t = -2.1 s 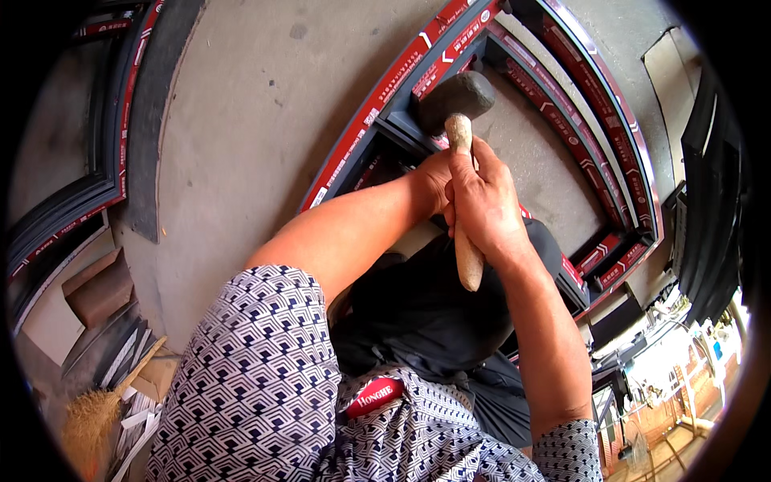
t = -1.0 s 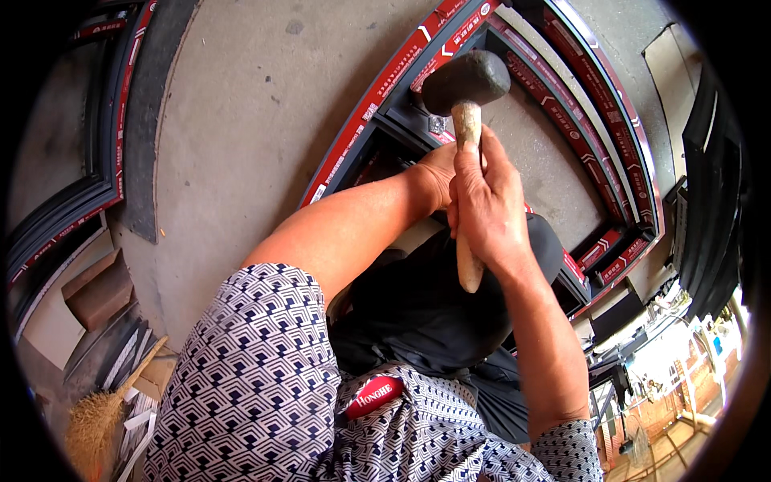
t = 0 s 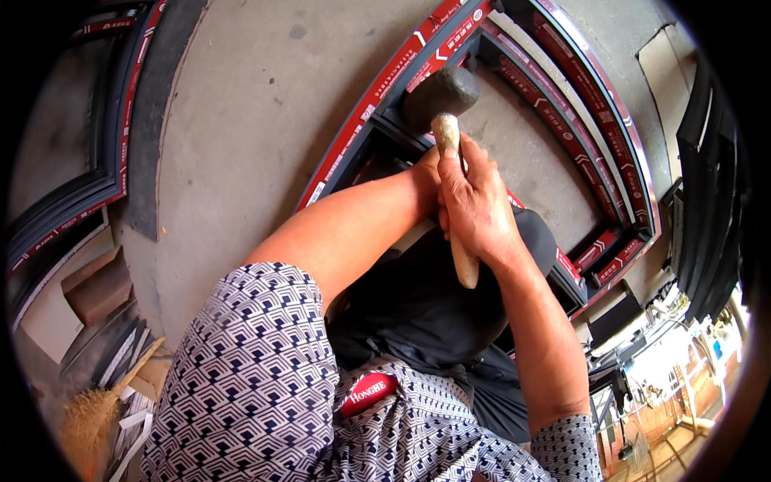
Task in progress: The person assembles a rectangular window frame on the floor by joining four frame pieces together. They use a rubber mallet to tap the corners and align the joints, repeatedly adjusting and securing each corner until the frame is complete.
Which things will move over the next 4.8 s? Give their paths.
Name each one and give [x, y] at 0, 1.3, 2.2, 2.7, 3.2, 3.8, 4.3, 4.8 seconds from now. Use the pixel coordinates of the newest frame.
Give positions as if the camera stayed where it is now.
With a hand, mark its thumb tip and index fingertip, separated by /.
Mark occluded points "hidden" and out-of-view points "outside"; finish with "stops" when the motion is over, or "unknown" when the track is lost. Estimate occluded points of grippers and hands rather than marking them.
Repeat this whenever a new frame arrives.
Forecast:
rubber mallet with wooden handle: [446, 128] [602, 248] [465, 289] [436, 270] [463, 288] stops
left hand: [484, 145]/[489, 173] [455, 169]/[474, 165] [519, 247]/[527, 206] [511, 237]/[518, 203] [506, 241]/[517, 203] [503, 240]/[515, 205] [504, 239]/[523, 206] [502, 238]/[515, 212]
right hand: [444, 149]/[442, 148] [583, 261]/[578, 260] [451, 299]/[456, 301] [424, 289]/[436, 291] [545, 269]/[558, 272] [540, 225]/[528, 232] [542, 226]/[529, 230] [541, 231]/[532, 234]

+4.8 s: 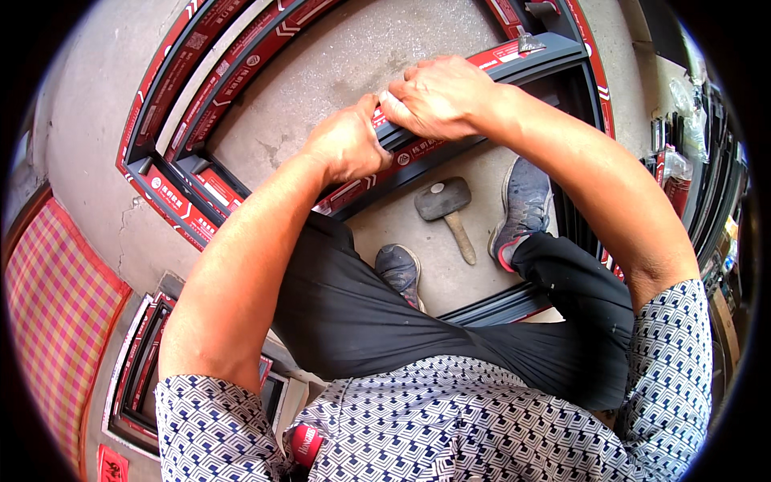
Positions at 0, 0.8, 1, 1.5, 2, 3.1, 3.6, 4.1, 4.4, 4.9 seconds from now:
rubber mallet with wooden handle: [452, 217] [452, 217] [452, 217] [452, 217] [452, 217] [515, 156] [438, 89] [482, 109] [508, 70] [573, 62]
left hand: [388, 156]/[378, 113] [390, 173]/[373, 131] [390, 171]/[377, 134] [394, 169]/[375, 131] stops
right hand: [385, 103]/[411, 100] [390, 115]/[415, 119] [394, 115]/[419, 118] [393, 114]/[424, 121] [397, 108]/[399, 89] [510, 196]/[527, 170] [470, 131]/[496, 134] [498, 148]/[523, 152] [514, 123]/[534, 130] [567, 93]/[581, 104]

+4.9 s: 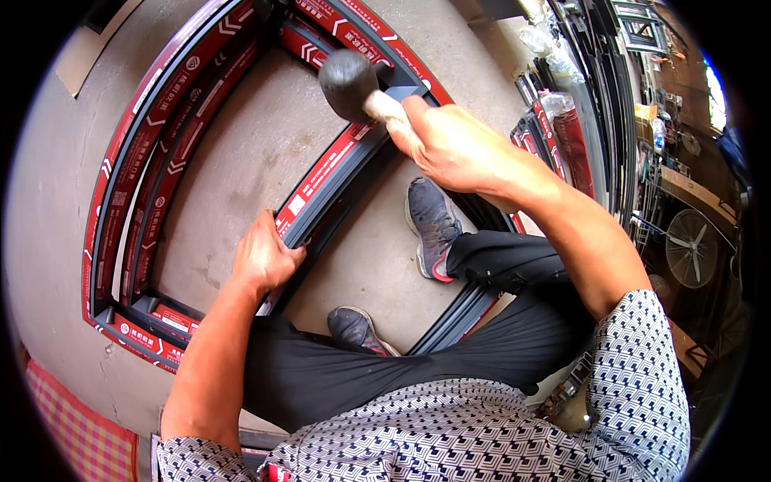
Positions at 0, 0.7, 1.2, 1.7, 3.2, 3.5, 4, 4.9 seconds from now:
rubber mallet with wooden handle: [377, 104] [354, 157] [225, 212] [201, 299] [195, 323] [180, 287] [224, 187] [271, 181]
left hand: [298, 248]/[274, 225] [301, 245]/[276, 224] [300, 242]/[286, 221] [301, 231]/[295, 203] [301, 237]/[299, 214] [303, 229]/[301, 208] [326, 223]/[298, 208] [273, 288]/[247, 292]
right hand: [393, 126]/[415, 124] [374, 192]/[388, 174] [251, 237]/[274, 228] [210, 298]/[222, 263] [195, 320]/[208, 290] [192, 282]/[206, 251] [243, 177]/[279, 161] [295, 191]/[316, 178]

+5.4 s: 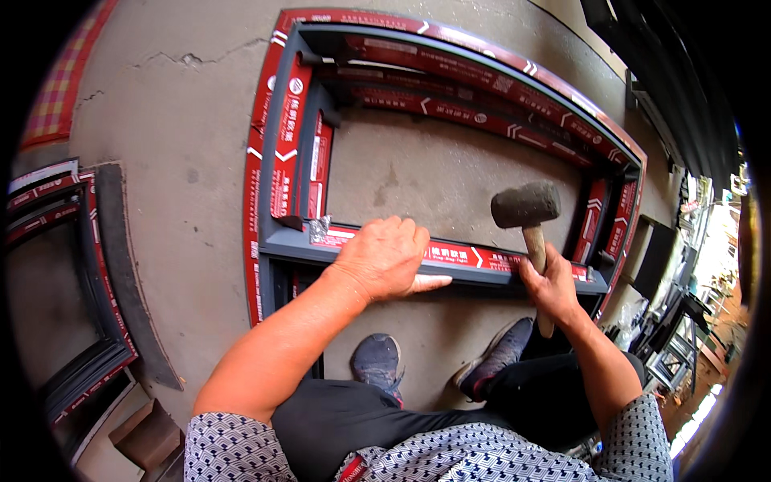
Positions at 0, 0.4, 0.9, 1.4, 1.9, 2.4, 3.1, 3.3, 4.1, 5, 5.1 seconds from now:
rubber mallet with wooden handle: [532, 234] [531, 233] [524, 229] [520, 226] [523, 222] [518, 220] [527, 209] [534, 210] [527, 204] [538, 195] [535, 195]
left hand: [442, 277]/[408, 246] [440, 279]/[402, 246] [419, 278]/[393, 245] [396, 272]/[373, 233] [371, 271]/[353, 233] [380, 277]/[358, 237] [428, 250]/[411, 201] [489, 140]/[510, 83] [507, 103]/[508, 62] stops
right hand: [521, 259]/[530, 260] [519, 262]/[526, 266] [506, 258]/[510, 260] [501, 261]/[503, 253] [506, 258]/[503, 250] [503, 258]/[500, 248] [509, 237]/[503, 238] [513, 233]/[509, 237] [511, 229]/[504, 241] [531, 223]/[527, 224] [529, 224]/[527, 223]

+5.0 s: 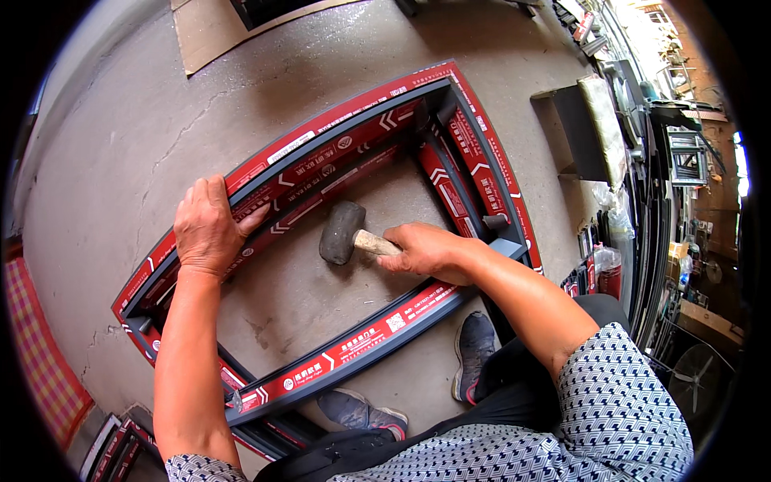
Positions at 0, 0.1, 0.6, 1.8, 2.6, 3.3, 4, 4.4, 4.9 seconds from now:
left hand: [258, 207]/[221, 186] [258, 207]/[221, 187] [261, 207]/[222, 192] [272, 205]/[227, 193] [276, 193]/[228, 198] [279, 194]/[231, 192] [282, 201]/[243, 182] stops
right hand: [382, 265]/[391, 256] [383, 264]/[392, 253] [363, 243]/[383, 229] [293, 130]/[317, 129] [298, 128]/[317, 131] [299, 129]/[318, 134] [296, 128]/[313, 130] [294, 133]/[312, 132] [394, 251]/[408, 232]

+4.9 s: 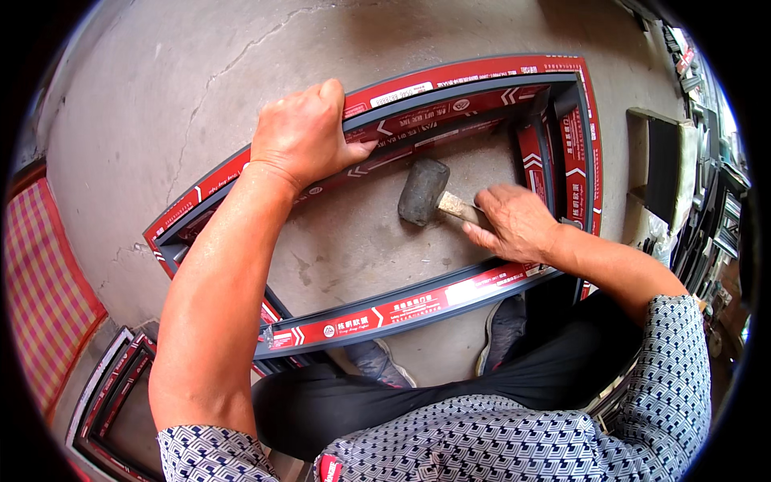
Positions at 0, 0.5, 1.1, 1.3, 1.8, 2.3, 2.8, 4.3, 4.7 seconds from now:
rubber mallet with wooden handle: [446, 201] [451, 203] [455, 164] [457, 165] [444, 166] [461, 172] [466, 177] [427, 227] [427, 227]
left hand: [365, 140]/[325, 113] [362, 139]/[324, 114] [366, 139]/[324, 112] [365, 140]/[324, 112] [362, 139]/[324, 112] [360, 138]/[325, 111] [361, 142]/[322, 112] [348, 137]/[315, 104] [346, 137]/[313, 103]
right hand: [469, 223]/[487, 206] [484, 225]/[491, 206] [479, 173]/[491, 159] [475, 170]/[487, 155] [469, 173]/[482, 159] [475, 168]/[486, 155] [465, 180]/[482, 170] [436, 132]/[436, 140] [454, 67]/[421, 96]

